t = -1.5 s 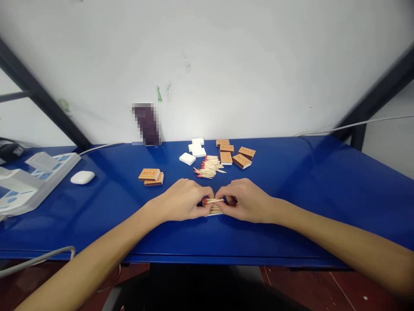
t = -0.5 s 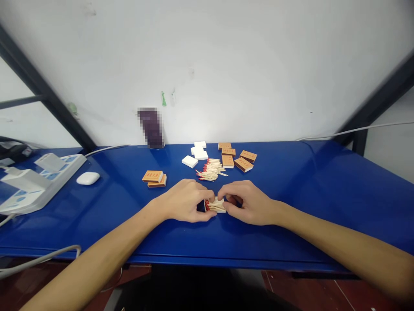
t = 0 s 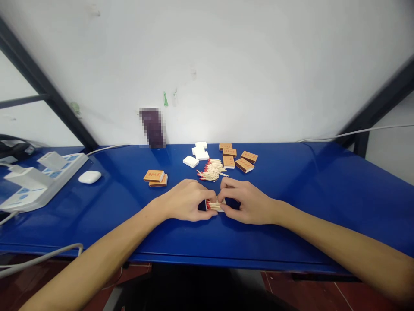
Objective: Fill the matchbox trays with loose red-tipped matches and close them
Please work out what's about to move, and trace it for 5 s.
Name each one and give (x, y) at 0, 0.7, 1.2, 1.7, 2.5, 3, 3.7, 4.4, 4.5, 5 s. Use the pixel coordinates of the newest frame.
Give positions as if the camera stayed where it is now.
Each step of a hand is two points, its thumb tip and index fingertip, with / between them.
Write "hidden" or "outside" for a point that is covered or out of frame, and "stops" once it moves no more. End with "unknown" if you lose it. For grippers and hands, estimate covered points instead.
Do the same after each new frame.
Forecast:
left hand: (216, 213)/(210, 206) (216, 212)/(209, 204) (216, 210)/(209, 200) (216, 211)/(206, 203) (201, 183)/(204, 180) (202, 183)/(206, 175) (201, 184)/(204, 184) (202, 183)/(206, 179) (203, 182)/(207, 181) (206, 188)/(209, 187)
right hand: (223, 206)/(221, 207) (220, 203)/(222, 206) (221, 202)/(219, 204) (222, 212)/(218, 205) (225, 188)/(214, 178) (225, 187)/(212, 183) (224, 189)/(212, 183) (224, 189)/(214, 186) (224, 189)/(215, 186) (224, 190)/(209, 186)

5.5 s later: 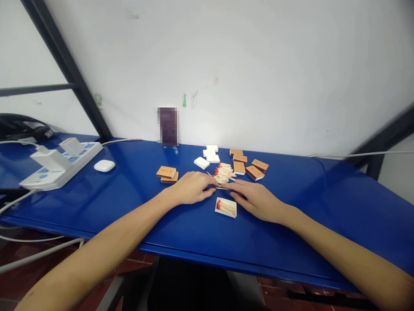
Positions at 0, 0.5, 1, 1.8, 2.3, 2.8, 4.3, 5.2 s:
left hand: (214, 189)/(219, 188) (213, 187)/(213, 189) (208, 188)/(216, 185) (214, 188)/(217, 185) (215, 188)/(217, 186) (215, 188)/(218, 186) (211, 183)/(213, 185) (211, 184)/(208, 187)

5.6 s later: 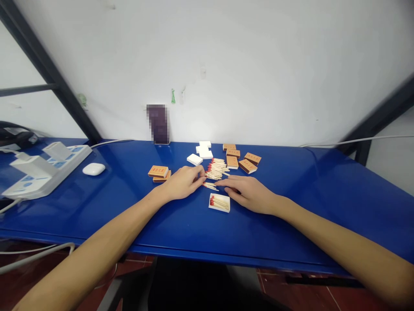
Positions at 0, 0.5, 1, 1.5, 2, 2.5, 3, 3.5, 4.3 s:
right hand: (227, 189)/(215, 185) (227, 189)/(215, 185) (227, 189)/(215, 186) (227, 190)/(215, 187) (227, 189)/(215, 188) (227, 189)/(215, 188) (227, 189)/(216, 189) (227, 188)/(214, 187) (227, 190)/(219, 194)

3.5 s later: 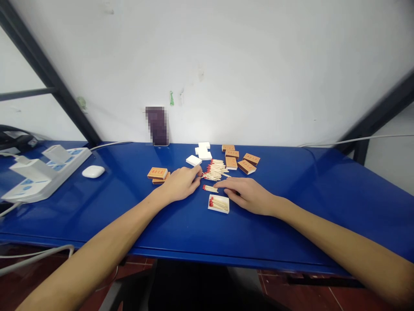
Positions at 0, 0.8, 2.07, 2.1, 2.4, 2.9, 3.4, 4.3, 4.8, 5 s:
left hand: (198, 178)/(200, 177) (200, 185)/(203, 188) (202, 179)/(205, 170) (202, 179)/(205, 171) (201, 179)/(203, 175) (202, 180)/(204, 175) (204, 181)/(204, 179) (198, 180)/(202, 179) (203, 183)/(202, 183) (201, 177)/(202, 177)
right hand: (227, 189)/(214, 188) (226, 191)/(219, 195) (227, 189)/(214, 181) (227, 189)/(214, 182) (226, 189)/(213, 181) (226, 189)/(214, 185) (226, 189)/(213, 180) (227, 189)/(213, 183) (226, 186)/(217, 182) (222, 182)/(215, 176)

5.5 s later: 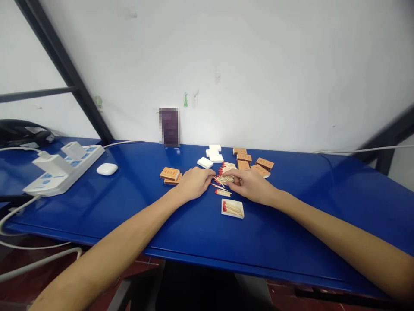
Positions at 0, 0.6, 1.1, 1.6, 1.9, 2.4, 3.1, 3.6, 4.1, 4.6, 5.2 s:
left hand: (211, 177)/(215, 176) (212, 176)/(213, 177) (210, 174)/(210, 176) (222, 183)/(224, 184) (222, 183)/(224, 184) (221, 184)/(223, 184) (221, 181)/(221, 183) (217, 176)/(217, 179) stops
right hand: (228, 183)/(221, 179) (228, 182)/(228, 183) (230, 181)/(230, 184) (231, 184)/(228, 185) (232, 184)/(227, 184) (232, 185)/(230, 185) (230, 186)/(231, 189) (230, 186)/(229, 190) (231, 186)/(225, 188) stops

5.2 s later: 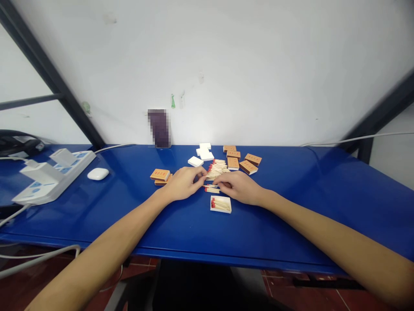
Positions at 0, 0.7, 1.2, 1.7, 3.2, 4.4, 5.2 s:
left hand: (205, 178)/(206, 180) (204, 181)/(206, 184) (206, 180)/(211, 179) (199, 180)/(200, 182) (202, 184)/(202, 185) (203, 185)/(205, 184) (202, 189)/(206, 186)

